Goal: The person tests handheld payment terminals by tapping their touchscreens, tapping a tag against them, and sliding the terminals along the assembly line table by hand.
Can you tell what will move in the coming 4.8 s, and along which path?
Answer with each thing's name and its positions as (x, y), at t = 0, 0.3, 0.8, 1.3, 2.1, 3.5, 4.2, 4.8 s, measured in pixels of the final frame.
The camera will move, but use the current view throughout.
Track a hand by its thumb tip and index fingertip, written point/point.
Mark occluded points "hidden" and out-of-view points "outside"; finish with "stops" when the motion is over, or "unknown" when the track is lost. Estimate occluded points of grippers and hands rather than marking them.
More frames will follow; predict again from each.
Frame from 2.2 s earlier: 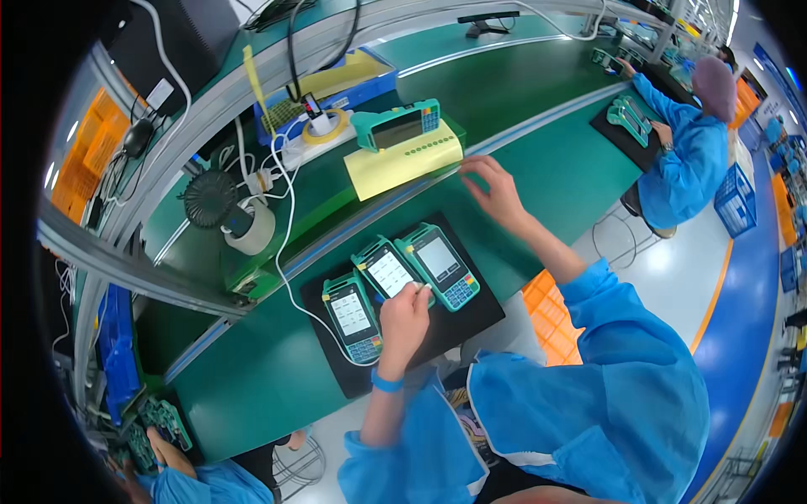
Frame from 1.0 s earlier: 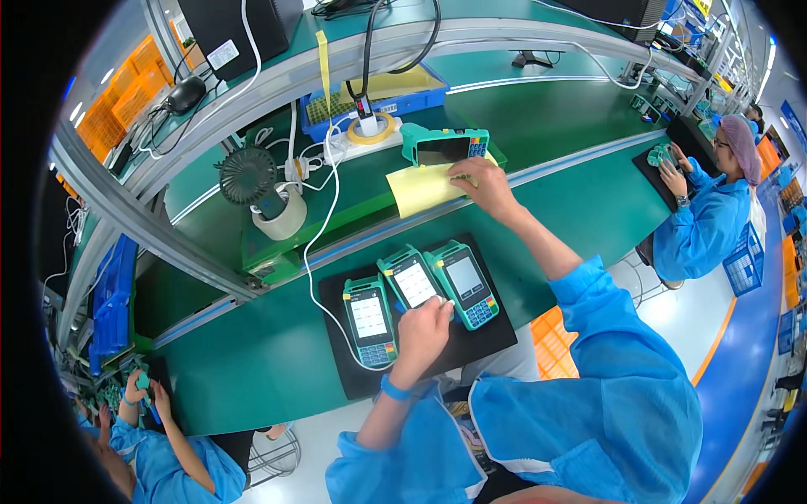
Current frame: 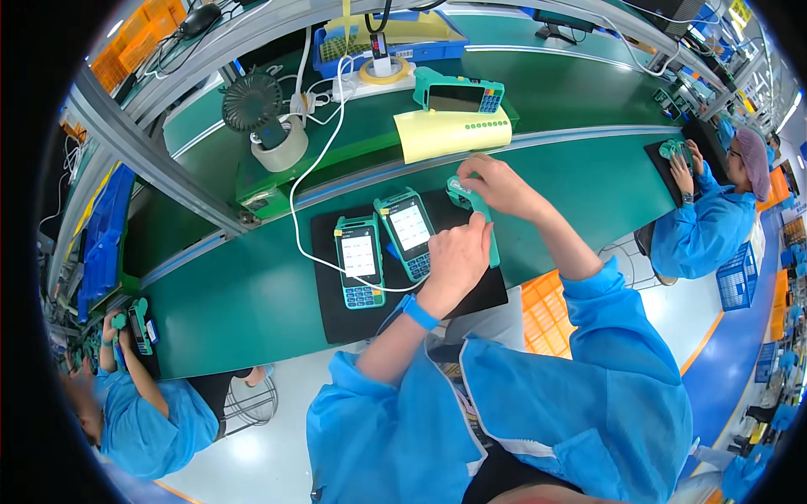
green payment terminal: (479, 214) (479, 218) (464, 228) (458, 225) stops
green payment terminal: (407, 232) (407, 232) (407, 232) (412, 233) (419, 248) (427, 238) (414, 249) (409, 246)
white cable with plug: (293, 202) (293, 202) (292, 192) (315, 181) (301, 193) (309, 180) (318, 177) (319, 190)
left hand: (489, 227)/(477, 231) (485, 230)/(472, 234) (448, 249)/(446, 258) (355, 270)/(356, 272) (405, 269)/(405, 279) (441, 249)/(430, 256) (409, 270)/(403, 281) (258, 296)/(259, 289)
right hand: (465, 182)/(464, 179) (461, 184)/(464, 170) (462, 265)/(475, 213) (415, 280)/(425, 227) (423, 297)/(433, 240) (420, 198)/(417, 194) (424, 254)/(426, 220) (422, 278)/(415, 240)

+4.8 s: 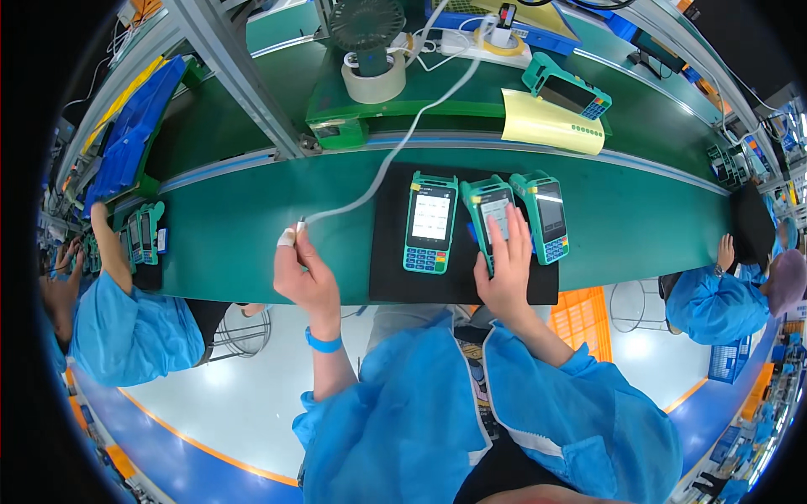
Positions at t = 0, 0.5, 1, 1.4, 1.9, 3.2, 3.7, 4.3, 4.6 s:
green payment terminal: (430, 223) (436, 226) (442, 235) (445, 233) (445, 233) (457, 229) (458, 224) (411, 236) (464, 228)
white cable with plug: (406, 136) (375, 143) (371, 143) (373, 131) (374, 129) (364, 142) (373, 144) (415, 123) (446, 123)
left hand: (305, 230)/(307, 222) (403, 245)/(410, 245) (417, 252)/(415, 260) (420, 252)/(419, 262) (417, 253)/(417, 260) (460, 246)/(448, 252) (471, 243)/(459, 247) (382, 254)/(377, 251) (432, 245)/(431, 240)
right hand: (481, 255)/(491, 217) (424, 272)/(438, 218) (428, 285)/(441, 230) (485, 243)/(482, 216) (570, 128)/(572, 119) (444, 193)/(445, 189) (434, 192)/(437, 180) (467, 270)/(469, 265) (459, 277)/(458, 257)

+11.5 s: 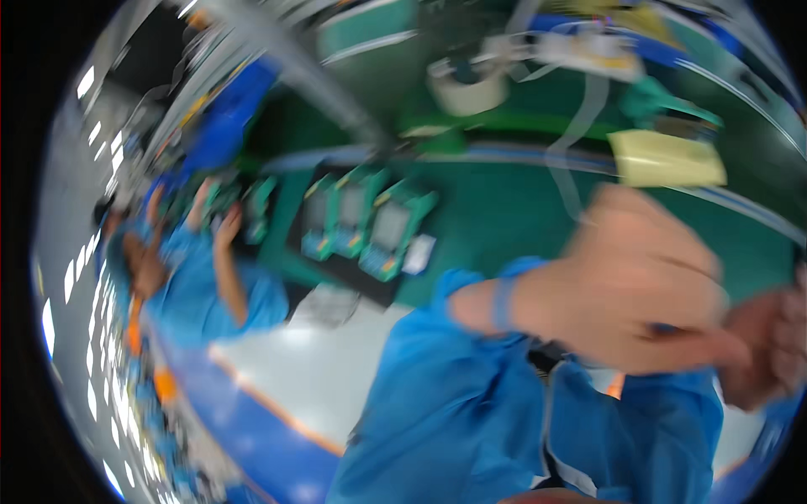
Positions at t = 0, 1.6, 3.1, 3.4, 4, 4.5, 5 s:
green payment terminal: (393, 231) (374, 217) (566, 259) (619, 273) stops
green payment terminal: (352, 212) (344, 203) (528, 245) (572, 241) stops
green payment terminal: (318, 218) hidden (479, 253) (522, 258) stops
white cable with plug: (561, 157) (487, 165) (497, 161) (455, 155) (470, 158) (474, 156) (471, 129)
black mat: (353, 236) (377, 234) (509, 278) (543, 278) stops
blue tag with white label: (419, 253) (388, 246) (594, 293) (645, 296) stops
left hand: (705, 362)/(654, 323) (281, 395)/(290, 411) (307, 244)/(320, 242) (412, 243)/(413, 240) (596, 267)/(592, 278) (596, 277)/(587, 291) (594, 279)/(584, 290)
right hand: (762, 385)/(751, 371) (390, 240)/(397, 239) (596, 255)/(588, 251) (618, 301)/(653, 255) (589, 314)/(646, 262) (584, 316)/(641, 262) (691, 183)/(692, 166)

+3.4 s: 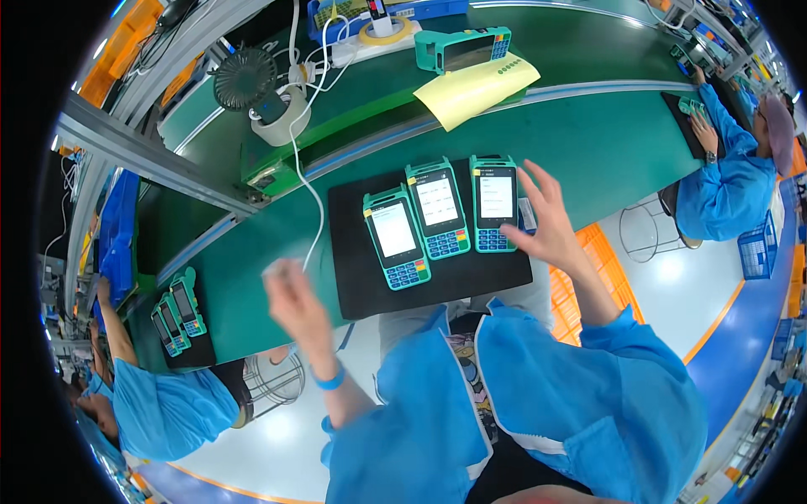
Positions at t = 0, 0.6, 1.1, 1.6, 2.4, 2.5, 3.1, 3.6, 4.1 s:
green payment terminal: (496, 204) (496, 202) (495, 205) (496, 203) (496, 203) (496, 203) (513, 188) (511, 190) (501, 188)
white cable with plug: (300, 173) (315, 169) (318, 167) (308, 144) (305, 140) (305, 141) (295, 152) (292, 159) (314, 150)
left hand: (296, 265)/(297, 263) (468, 208)/(471, 220) (474, 217)/(473, 234) (474, 220)/(471, 234) (478, 223)/(468, 236) (478, 222)/(470, 235) (513, 199)/(497, 209) (518, 198)/(502, 207) (479, 214)/(476, 227)
right hand: (508, 228)/(519, 173) (487, 252)/(515, 181) (484, 257)/(510, 183) (529, 96)/(523, 81) (486, 87)/(486, 77) (487, 86)/(487, 78) (488, 113)/(484, 108) (489, 152)/(491, 140) (502, 229)/(506, 170)

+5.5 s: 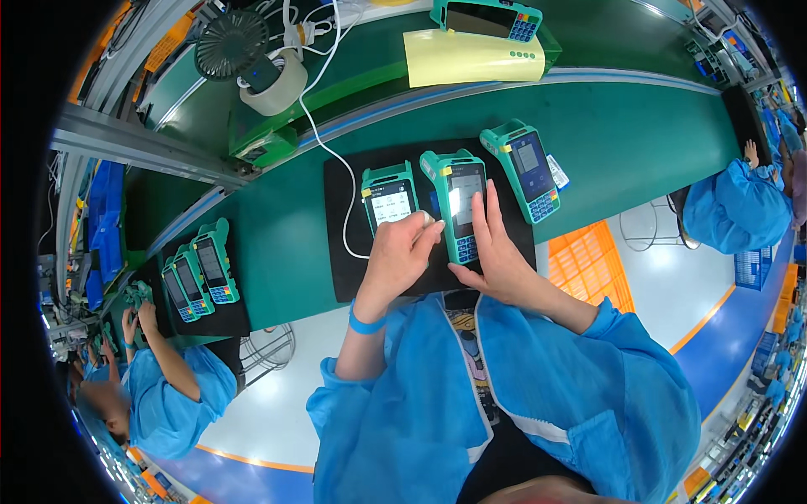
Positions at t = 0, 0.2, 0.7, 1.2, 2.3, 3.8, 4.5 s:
green payment terminal: (462, 205) (460, 206) (458, 199) (458, 199) (467, 197) (472, 187) (472, 187)
green payment terminal: (390, 202) (390, 202) (390, 202) (390, 202) (390, 202) (401, 225) (408, 206)
white cable with plug: (315, 134) (317, 134) (313, 119) (311, 106) (319, 117) (304, 154) (296, 141)
left hand: (439, 227)/(430, 238) (438, 231)/(430, 243) (439, 226)/(430, 235) (442, 226)/(432, 235) (459, 212)/(444, 222) (388, 240)/(391, 248) (377, 241)/(384, 248)
right hand: (454, 269)/(479, 193) (455, 270)/(477, 194) (477, 225)/(478, 174) (511, 58)/(514, 51) (472, 159)/(476, 126) (409, 271)/(413, 202) (402, 270)/(379, 238)

